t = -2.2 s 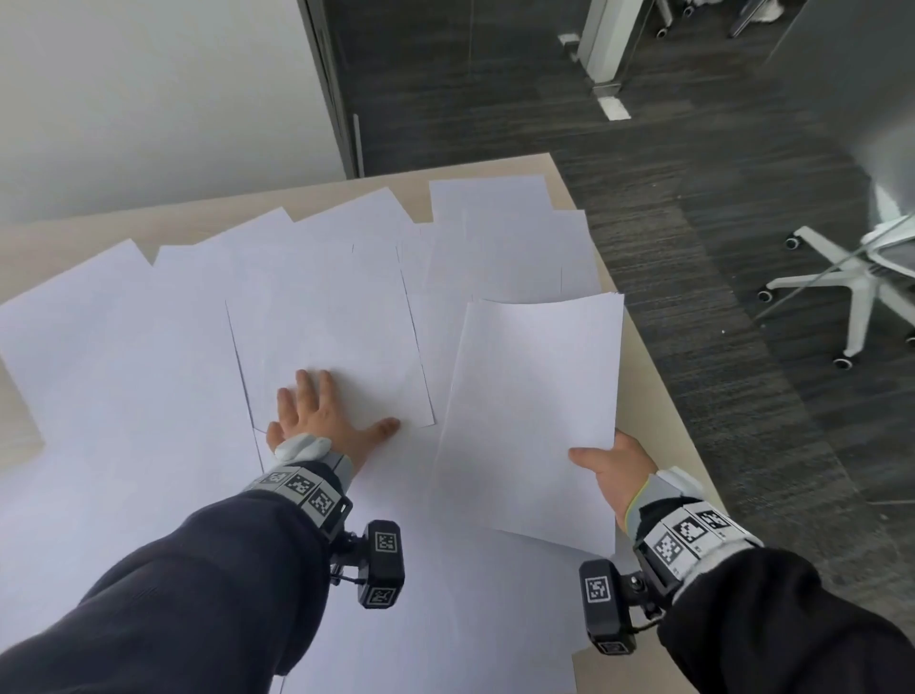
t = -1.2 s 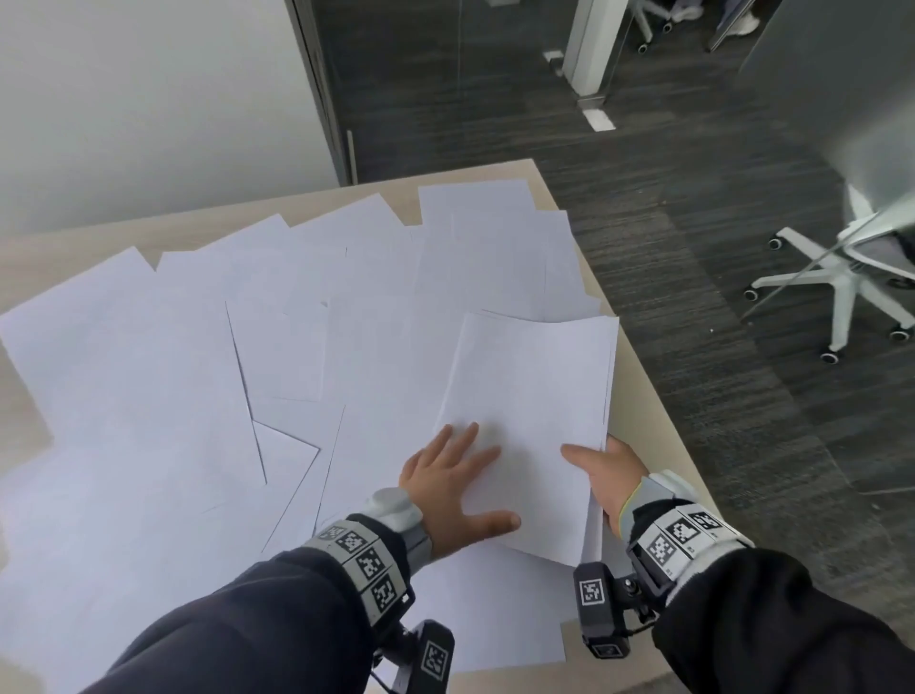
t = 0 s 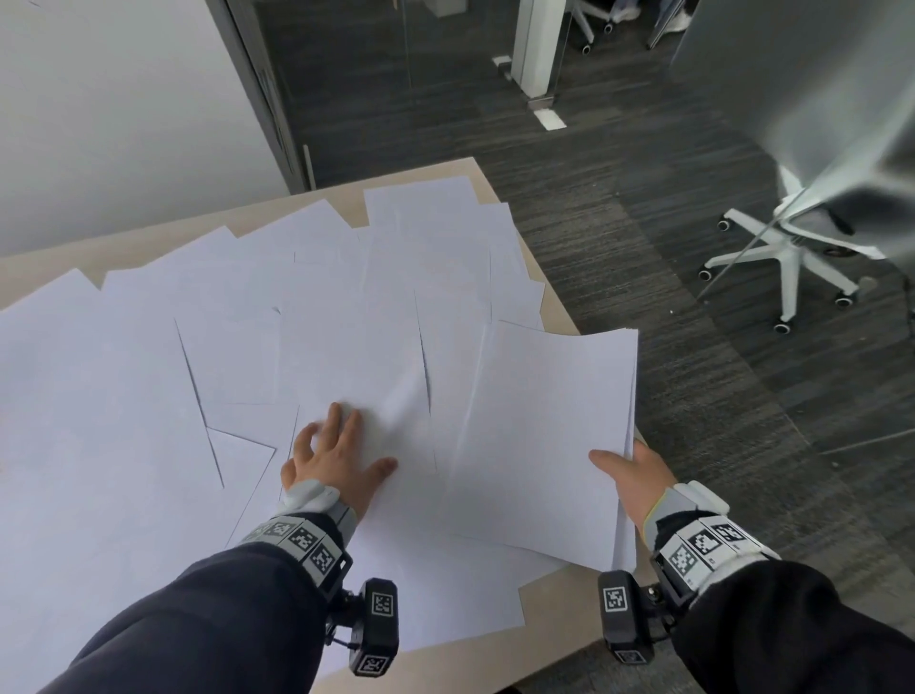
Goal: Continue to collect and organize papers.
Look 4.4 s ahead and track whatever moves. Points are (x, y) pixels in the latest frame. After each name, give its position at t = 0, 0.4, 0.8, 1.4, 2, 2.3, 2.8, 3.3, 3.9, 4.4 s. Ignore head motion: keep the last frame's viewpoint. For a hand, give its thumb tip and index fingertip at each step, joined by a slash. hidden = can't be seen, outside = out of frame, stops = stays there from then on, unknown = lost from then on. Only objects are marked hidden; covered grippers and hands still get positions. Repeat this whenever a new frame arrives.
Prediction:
stack of white paper: (545, 442) (537, 441) (512, 443) (510, 357) (522, 378) (535, 407) (575, 447) (571, 441) (581, 443) (580, 443)
white paper sheet: (355, 395) (401, 392) (507, 440) hidden hidden hidden hidden hidden hidden hidden
white paper sheet: hidden hidden hidden hidden hidden hidden (425, 418) (422, 416) (409, 410) (405, 395)
left hand: (390, 454)/(357, 411) (417, 439)/(402, 410) (512, 523)/(499, 467) (421, 381)/(429, 370) (417, 402)/(424, 392) (464, 410)/(450, 416) (446, 508)/(443, 433) (479, 522)/(435, 421) (452, 505)/(409, 409) (432, 468)/(402, 410)
right hand: (592, 454)/(591, 441) (584, 466)/(572, 443) (571, 415)/(555, 432) (559, 421)/(550, 401) (550, 422)/(554, 403) (577, 446)/(572, 432) (630, 475)/(617, 453) (623, 469)/(611, 449) (636, 471)/(623, 456) (629, 468)/(619, 454)

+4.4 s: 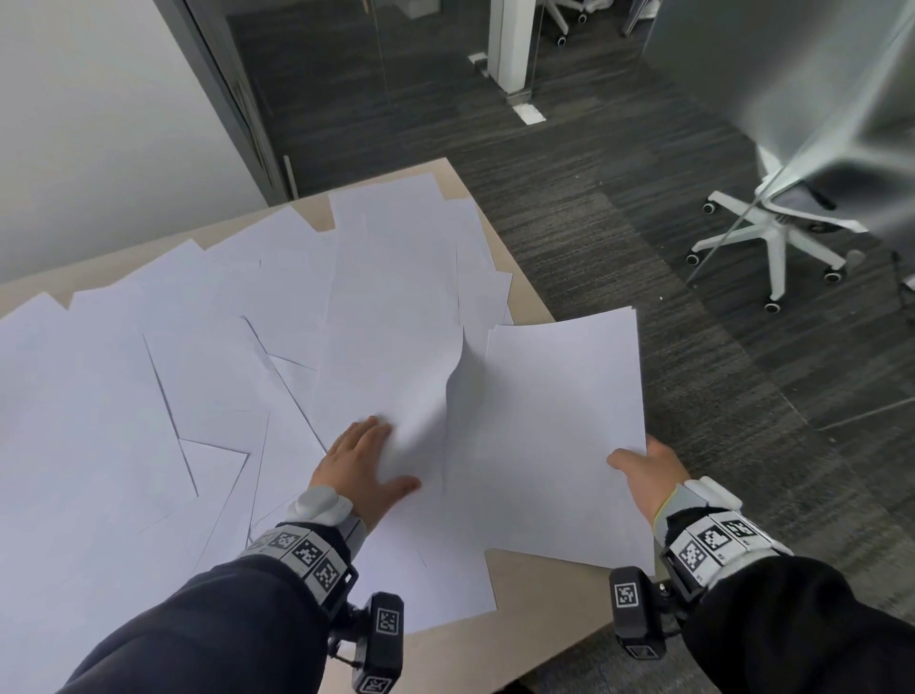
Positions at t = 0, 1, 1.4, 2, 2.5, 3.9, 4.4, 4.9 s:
stack of white paper: (563, 439) (541, 441) (543, 431) (548, 434) (546, 434) (532, 362) (520, 403) (425, 398)
white paper sheet: (386, 403) (539, 438) hidden hidden hidden hidden hidden hidden
white paper sheet: hidden (397, 313) (397, 306) (402, 298) (533, 423) hidden hidden hidden
white paper sheet: hidden hidden hidden hidden hidden (230, 393) (230, 393) (214, 410)
left hand: (417, 474)/(384, 419) (510, 440)/(503, 397) (437, 373)/(377, 328) (417, 344)/(390, 340) (548, 519)/(525, 454) (452, 394)/(457, 387) (411, 436)/(413, 436) (328, 477)/(263, 436)
right hand: (613, 462)/(602, 448) (582, 448)/(578, 436) (586, 439)/(583, 428) (592, 442)/(588, 429) (603, 417)/(601, 427) (562, 425)/(562, 407) (575, 448)/(573, 437) (477, 429)/(473, 416)

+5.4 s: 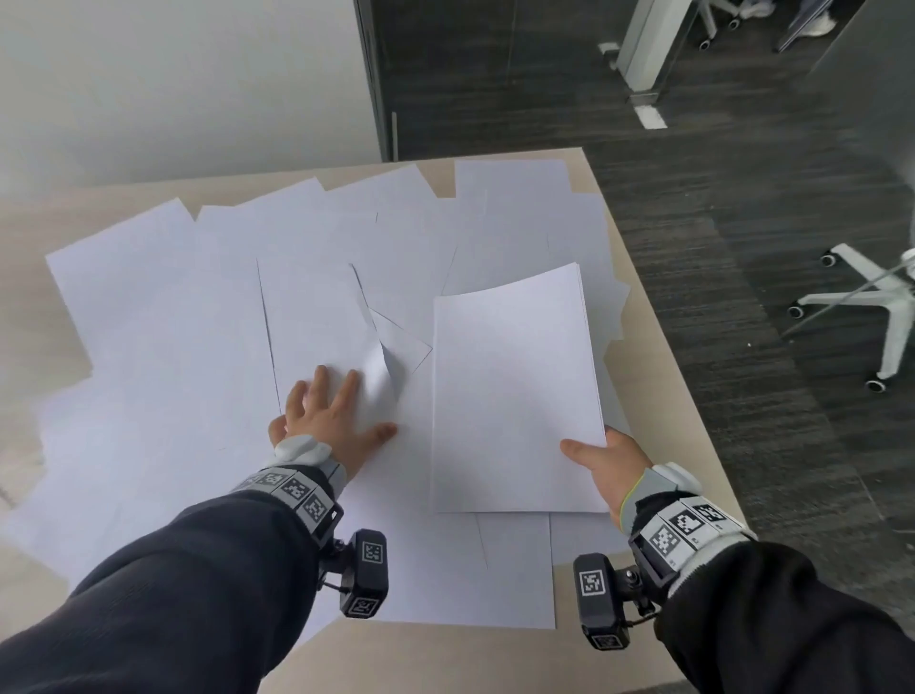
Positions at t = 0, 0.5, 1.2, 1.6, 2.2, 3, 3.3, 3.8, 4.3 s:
stack of white paper: (515, 396) (520, 397) (518, 414) (467, 371) (379, 378) (367, 395) (409, 395) (441, 404) (439, 412)
white paper sheet: (323, 351) (352, 345) (514, 418) hidden hidden hidden hidden hidden hidden
white paper sheet: hidden hidden (207, 348) (207, 348) (178, 349) (346, 397) hidden hidden hidden
white paper sheet: hidden hidden hidden hidden hidden (156, 419) (178, 422) (208, 399) (203, 404)
left hand: (394, 421)/(357, 371) (406, 389)/(390, 352) (522, 477)/(515, 421) (297, 405)/(276, 382) (241, 413)/(196, 383) (335, 490)/(321, 423) (261, 481)/(207, 430) (197, 493)/(233, 436) (297, 468)/(241, 414)
right hand: (562, 442)/(561, 427) (558, 445)/(559, 431) (563, 454)/(557, 439) (518, 417)/(512, 397) (427, 404)/(425, 386) (414, 424)/(407, 410) (464, 421)/(452, 416) (496, 434)/(488, 429) (497, 444)/(487, 433)

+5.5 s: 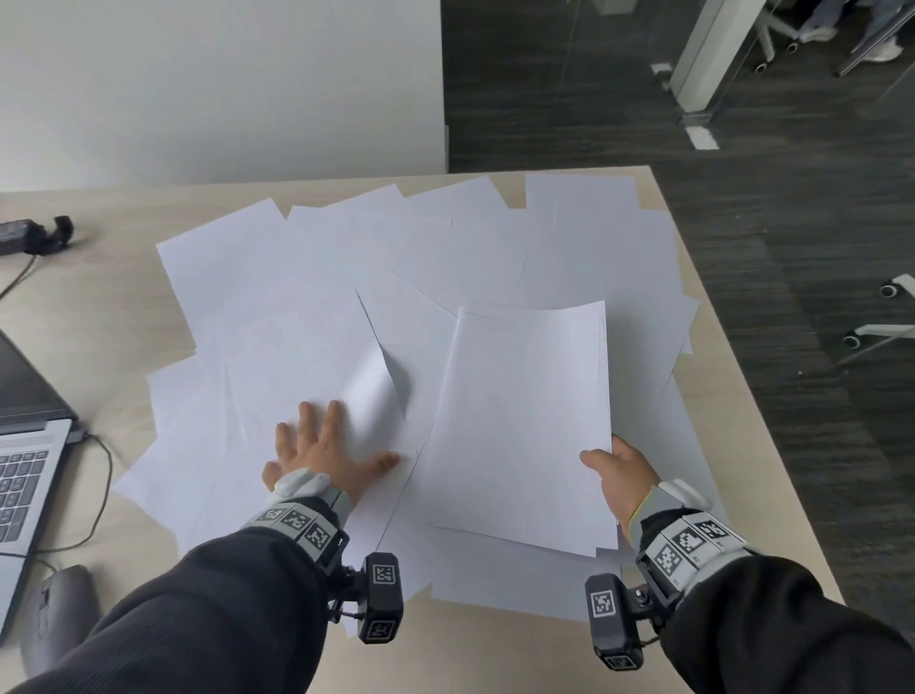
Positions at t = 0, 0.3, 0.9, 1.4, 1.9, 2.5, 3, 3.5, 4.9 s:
stack of white paper: (523, 424) (527, 425) (527, 424) (550, 414) (539, 407) (536, 427) (542, 427) (526, 425) (584, 421)
white paper sheet: (307, 379) (304, 377) (531, 427) hidden hidden hidden hidden hidden hidden
white paper sheet: hidden hidden (345, 443) (342, 448) (357, 426) (489, 409) (546, 430) hidden hidden
left hand: (399, 452)/(342, 405) (367, 422)/(343, 403) (538, 513)/(529, 450) (371, 539)/(349, 427) (376, 506)/(350, 426) (531, 481)/(499, 417) (436, 444)/(379, 386) (371, 456)/(319, 415) (447, 449)/(433, 402)
right hand: (584, 457)/(572, 446) (586, 457)/(575, 440) (578, 452)/(573, 435) (609, 455)/(601, 429) (593, 444)/(587, 418) (580, 456)/(573, 431) (583, 462)/(579, 443) (572, 453)/(567, 434) (633, 453)/(627, 438)

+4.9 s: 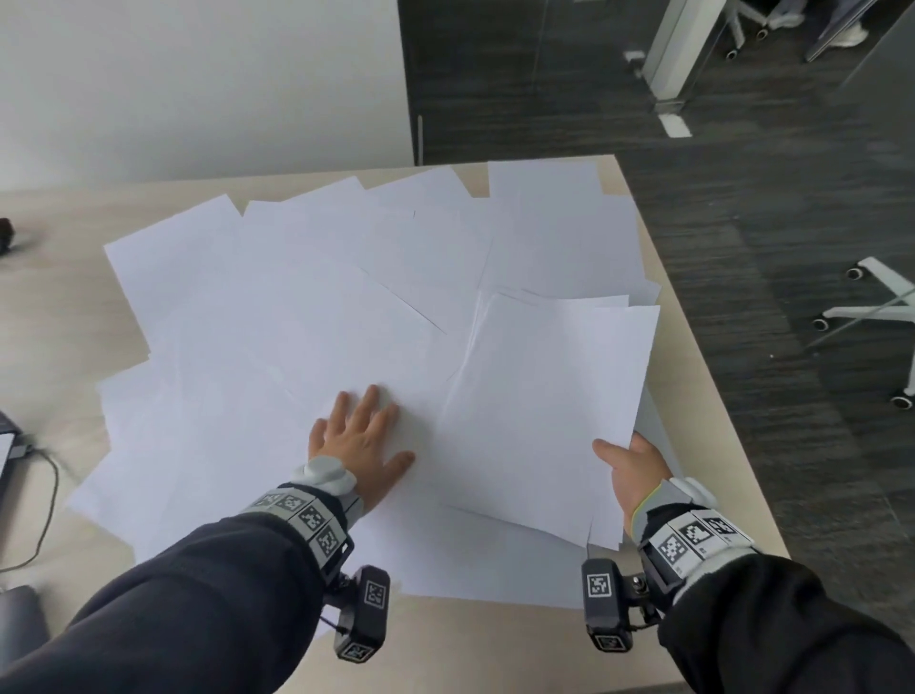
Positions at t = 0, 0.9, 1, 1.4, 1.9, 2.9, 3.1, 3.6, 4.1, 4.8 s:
stack of white paper: (548, 415) (547, 414) (547, 413) (556, 430) (556, 423) (573, 347) (586, 346) (570, 374) (570, 377) (599, 373)
white paper sheet: (343, 358) (355, 352) (355, 348) (462, 339) (555, 420) hidden hidden hidden hidden hidden
left hand: (409, 449)/(395, 402) (385, 434)/(346, 376) (375, 421)/(340, 377) (441, 421)/(431, 372) (490, 501)/(503, 439) (501, 361)/(496, 339) (492, 369)/(500, 346) (498, 410)/(484, 363) (492, 388)/(491, 364) (473, 255)/(502, 283)
right hand: (595, 445)/(590, 431) (599, 446)/(598, 431) (600, 446)/(597, 430) (595, 446)/(593, 430) (633, 411)/(604, 442) (621, 432)/(612, 396) (628, 411)/(627, 387) (611, 429)/(617, 425) (609, 409)/(612, 401) (758, 325)/(689, 296)

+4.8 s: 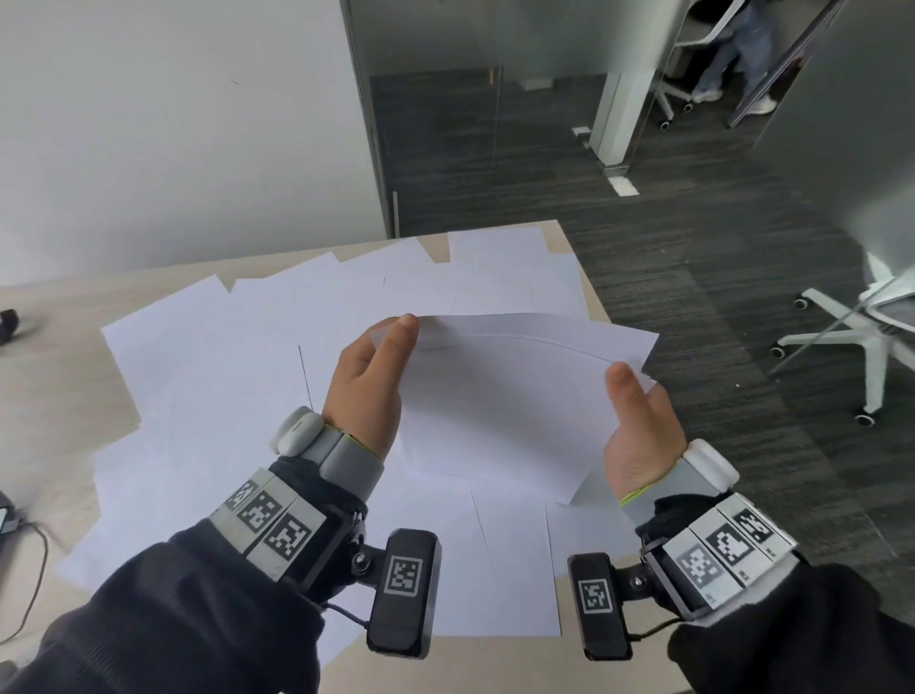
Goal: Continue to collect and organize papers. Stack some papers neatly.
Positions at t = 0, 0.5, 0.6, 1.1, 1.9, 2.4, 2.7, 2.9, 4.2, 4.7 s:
stack of white paper: (512, 401) (512, 415) (512, 418) (507, 424) (474, 421) (404, 420) (408, 422) (410, 423) (472, 430) (520, 432)
white paper sheet: (226, 436) (226, 436) (226, 436) (226, 436) (226, 436) (226, 436) (221, 441) (225, 438) (461, 434) (514, 437)
left hand: (405, 317)/(435, 336) (420, 318)/(443, 336) (419, 315)/(441, 338) (452, 395)/(432, 353) (420, 436)/(414, 440) (294, 457)/(278, 456) (307, 492)/(232, 456) (303, 495)/(241, 458) (331, 543)/(280, 469) (367, 521)/(334, 450)
right hand: (611, 354)/(580, 336) (637, 383)/(572, 367) (645, 377)/(587, 358) (565, 408)/(569, 386) (509, 420)/(515, 403) (454, 456)/(446, 443) (456, 454)/(449, 440) (457, 454)/(452, 441) (513, 463)/(509, 447) (561, 470)/(558, 450)

